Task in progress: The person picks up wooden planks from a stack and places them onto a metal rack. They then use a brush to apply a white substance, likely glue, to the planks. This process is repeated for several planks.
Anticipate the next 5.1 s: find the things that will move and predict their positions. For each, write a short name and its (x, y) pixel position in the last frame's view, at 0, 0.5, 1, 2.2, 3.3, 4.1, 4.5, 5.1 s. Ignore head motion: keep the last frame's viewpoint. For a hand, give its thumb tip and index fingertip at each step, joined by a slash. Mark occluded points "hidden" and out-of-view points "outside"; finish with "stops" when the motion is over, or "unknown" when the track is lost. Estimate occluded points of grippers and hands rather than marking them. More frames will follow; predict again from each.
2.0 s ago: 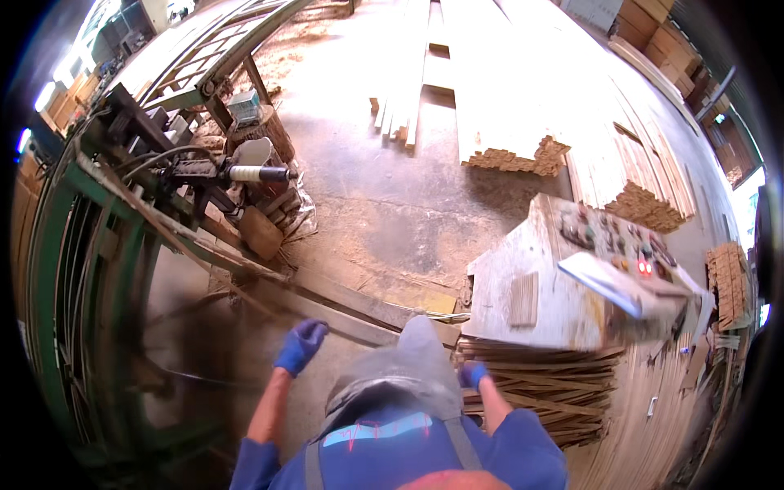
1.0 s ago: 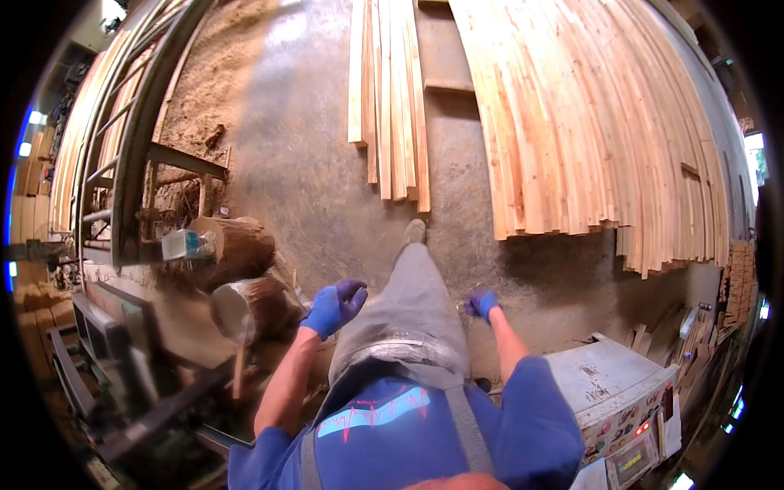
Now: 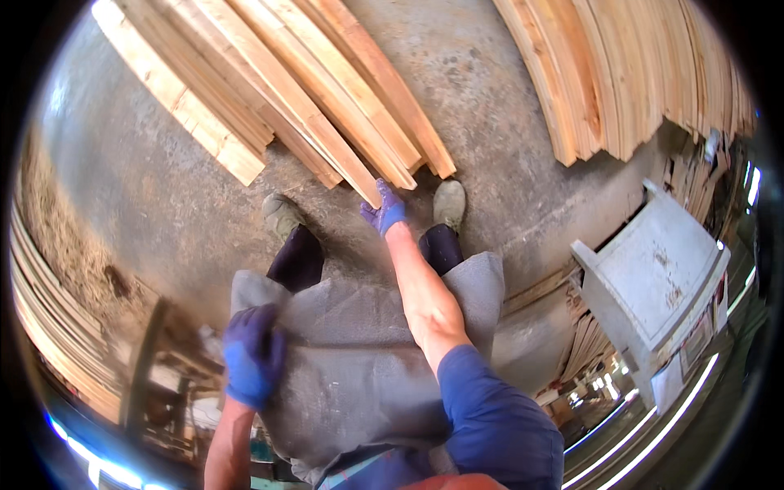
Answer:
long wooden plank: (288, 92) (193, 163) (205, 159) (183, 147) hidden hidden hidden hidden
long wooden plank: (172, 98) (172, 98) (172, 155) (154, 151) (74, 117) hidden hidden hidden
long wooden plank: (392, 80) (392, 80) (336, 90) (350, 95) (223, 4) hidden hidden hidden
left hand: (283, 331)/(278, 309) (277, 227)/(297, 227) (264, 213)/(289, 215) (211, 190)/(243, 191) (207, 215)/(237, 213) unknown
right hand: (384, 179)/(381, 183) (335, 257)/(334, 261) (421, 173)/(412, 183) (355, 179)/(345, 183) (424, 214)/(423, 222) unknown

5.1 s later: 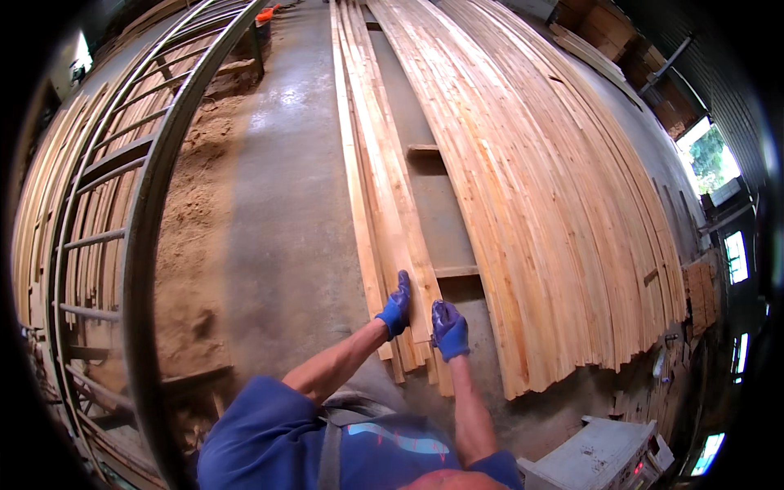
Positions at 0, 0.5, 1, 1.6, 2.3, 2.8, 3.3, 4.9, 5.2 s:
long wooden plank: (392, 196) (388, 181) (390, 177) (385, 161) (351, 152) (242, 218) (211, 248) (116, 243) (125, 229)
long wooden plank: (383, 198) (390, 189) (395, 188) (388, 169) (363, 156) (281, 196) (264, 237) (156, 237) (167, 220)
long wooden plank: (407, 196) (399, 187) (399, 183) (396, 168) (361, 151) (255, 212) (225, 245) (113, 244) (117, 230)
left hand: (405, 270)/(420, 292) (428, 273)/(442, 286) (427, 275)/(440, 283) (422, 265)/(439, 274) (406, 292)/(413, 306) (275, 392)/(290, 391) (235, 488)/outside (146, 444)/(136, 435) (131, 430)/(135, 432)
right hand: (437, 305)/(437, 307) (428, 302)/(452, 314) (432, 280)/(431, 275) (424, 269)/(422, 264) (409, 294)/(405, 296) (302, 282)/(294, 299) (243, 209)/(214, 220) (110, 349)/(119, 360) (106, 327)/(114, 334)

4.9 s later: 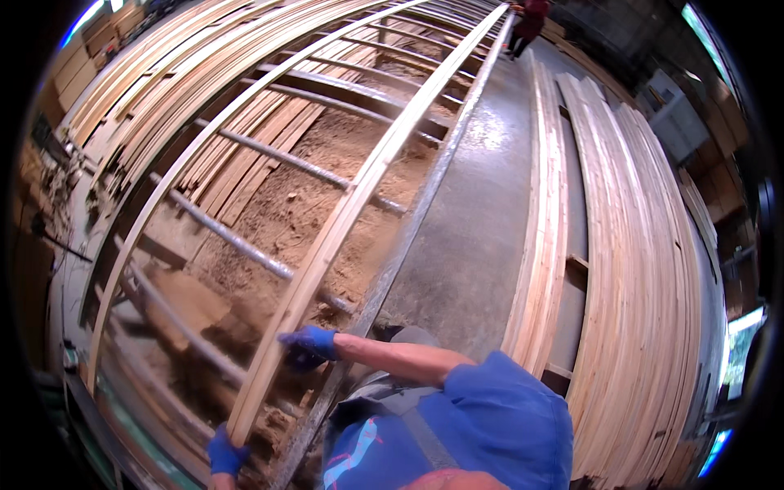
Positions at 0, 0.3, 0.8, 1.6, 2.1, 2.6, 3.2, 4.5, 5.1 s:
long wooden plank: (349, 202) (361, 189) (352, 172) (342, 212) stops
long wooden plank: (354, 206) (370, 195) (366, 190) (381, 195) (326, 318) (326, 318) (326, 318) (326, 318) (372, 218)
long wooden plank: (360, 208) (375, 196) (376, 193) (390, 194) (328, 333) (314, 395) (331, 370) (397, 223) (396, 254)
left hand: (246, 445)/(228, 426) (237, 428)/(232, 425) (215, 473)/(206, 463) (244, 487)/(226, 480) outside outside (294, 474)/(267, 473) (300, 466)/(276, 451) (298, 442)/(296, 439)
right hand: (280, 335)/(286, 353) (313, 319)/(311, 327) (376, 166)/(357, 180) (395, 168)/(386, 183) (407, 170)/(399, 190) (419, 165)/(408, 178) (424, 185)/(404, 195) (406, 204)/(415, 213) (367, 254)/(350, 232)

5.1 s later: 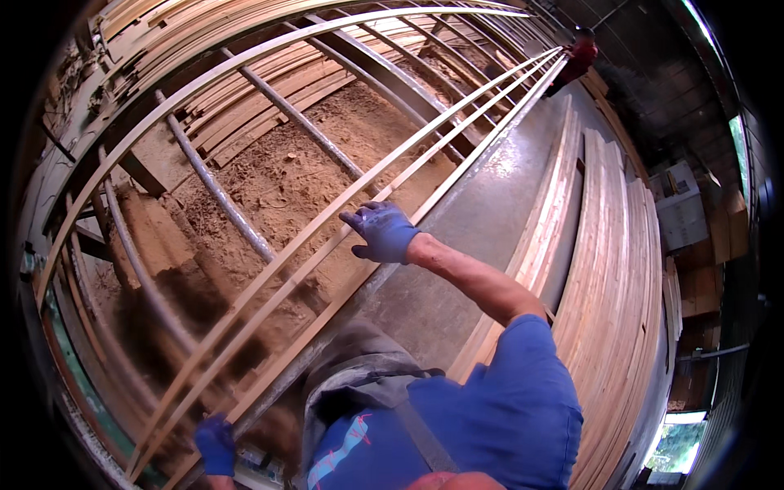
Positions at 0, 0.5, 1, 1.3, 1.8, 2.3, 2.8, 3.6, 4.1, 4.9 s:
long wooden plank: (349, 194) (416, 152) (401, 135) (396, 120) (402, 133) (229, 291) (206, 305) (180, 281) (186, 314) (154, 388)
long wooden plank: (374, 203) (403, 173) (387, 161) (383, 148) (391, 164) (236, 299) (213, 311) (197, 311) (195, 320) (165, 391)
long wooden plank: (386, 251) (227, 355) stops
left hand: (227, 421)/(225, 416) (226, 365)/(202, 339) (200, 355)/(197, 344) (186, 353)/(183, 349) (198, 278)/(193, 273) (242, 345)/(216, 346) (325, 395)/(311, 402) (354, 450)/(351, 450) (243, 289)/(203, 288) (356, 452)/(351, 453)
right hand: (359, 246)/(348, 214) (369, 203)/(359, 189) (360, 187)/(357, 185) (353, 168)/(351, 163) (364, 169)/(362, 162) (354, 174)/(336, 158) (277, 207)/(288, 202) (283, 200)/(281, 191) (293, 200)/(296, 193) (292, 448)/(281, 444)

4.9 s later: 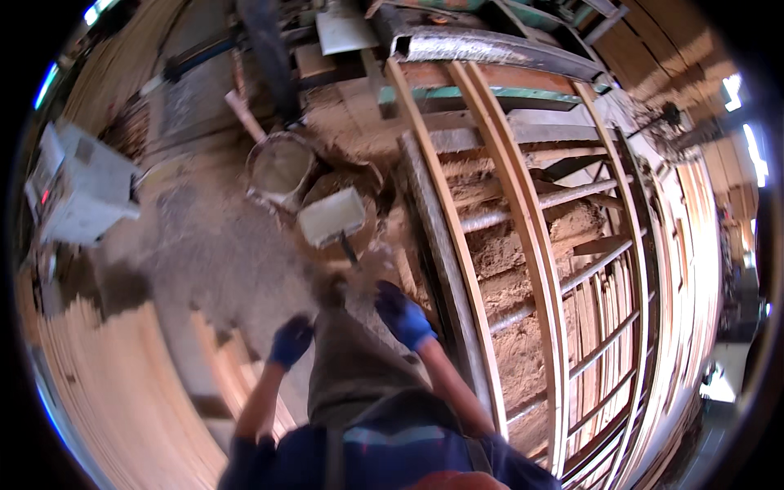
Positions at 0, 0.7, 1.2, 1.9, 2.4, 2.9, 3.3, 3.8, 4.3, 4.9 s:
box-shaped glue applicator with handle: (332, 219) (341, 191) (581, 237) (502, 63) (563, 196) (578, 437) (565, 478) outside outside outside
left hand: (312, 332)/(311, 324) (262, 348)/(269, 351) (312, 380)/(315, 387) (303, 349)/(310, 355) (313, 354)/(321, 359) (348, 398)/(349, 393) (345, 478)/(346, 475) outside outside outside
right hand: (386, 303)/(390, 287) (348, 226)/(353, 217) (573, 261)/(569, 266) (500, 80)/(499, 90) (562, 226)/(561, 226) (566, 452)/(566, 443) (557, 488)/(557, 484) outside outside outside

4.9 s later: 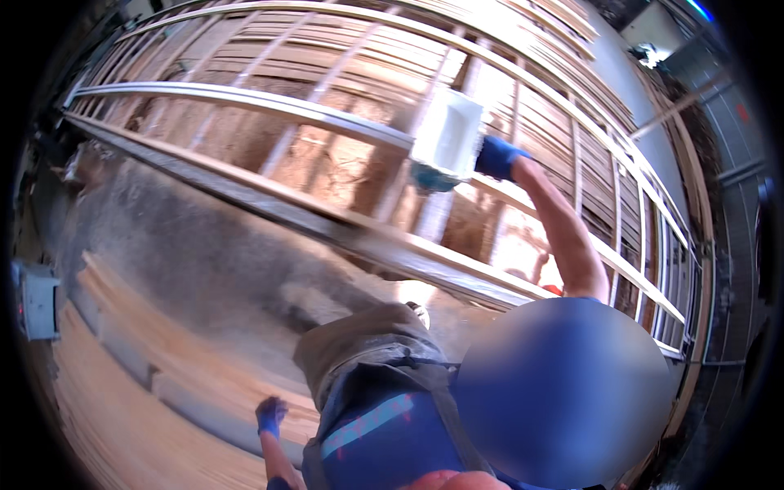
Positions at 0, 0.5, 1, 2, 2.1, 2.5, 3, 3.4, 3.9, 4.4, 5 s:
long wooden plank: (355, 119) (355, 119) (355, 119) (355, 119) (355, 119) (678, 343) (670, 335) (677, 339) stops
long wooden plank: (353, 127) (353, 127) (353, 127) (353, 127) (353, 127) (676, 346) (668, 338) (676, 341) stops
box-shaped glue applicator with handle: (446, 140) (611, 256) (645, 292) (677, 340) (680, 346) (682, 349) (689, 343) (688, 337) (681, 330) (665, 297) (604, 230)
left hand: (269, 392)/(275, 394) (408, 418)/(407, 411) (499, 453)/(497, 452) (594, 431)/(593, 428) (625, 414)/(624, 410) (674, 350)/(680, 341) (667, 342)/(669, 333) (672, 349)/(679, 337) (643, 395)/(643, 394) (605, 426)/(600, 426) (517, 468)/(518, 468)
right hand: (472, 164)/(477, 169) (621, 270)/(620, 272) (650, 304)/(649, 305) (678, 347)/(677, 345) (681, 352)/(680, 350) (684, 357)/(685, 356) (690, 351)/(691, 349) (689, 345)/(689, 342) (682, 336)/(681, 331) (667, 307)/(666, 304) (610, 246)/(604, 240)

